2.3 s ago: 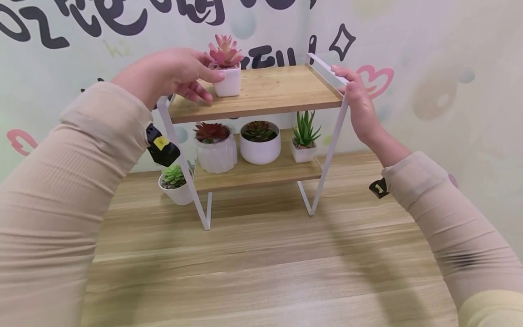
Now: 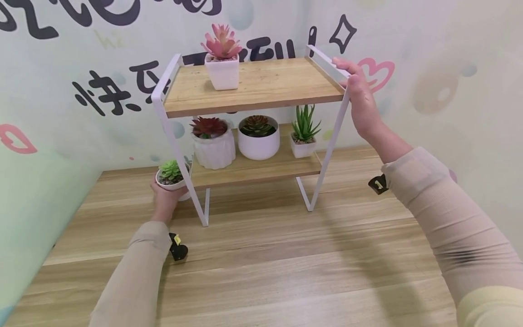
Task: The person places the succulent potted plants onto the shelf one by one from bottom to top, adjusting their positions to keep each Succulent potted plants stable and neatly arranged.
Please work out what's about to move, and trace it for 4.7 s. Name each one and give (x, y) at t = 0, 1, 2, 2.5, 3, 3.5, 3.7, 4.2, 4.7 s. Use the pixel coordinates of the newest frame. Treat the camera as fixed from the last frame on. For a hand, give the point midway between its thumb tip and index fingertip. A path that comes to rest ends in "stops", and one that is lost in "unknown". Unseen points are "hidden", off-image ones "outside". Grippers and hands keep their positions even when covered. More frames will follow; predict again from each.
light green succulent in round white pot: (172, 178) (159, 180) (160, 191) (207, 165) (268, 87) (292, 53) (295, 49) (294, 49) (291, 45)
left hand: (171, 180) (156, 178) (154, 190) (205, 160) (264, 81) (288, 41) (292, 37) (288, 43) (285, 36)

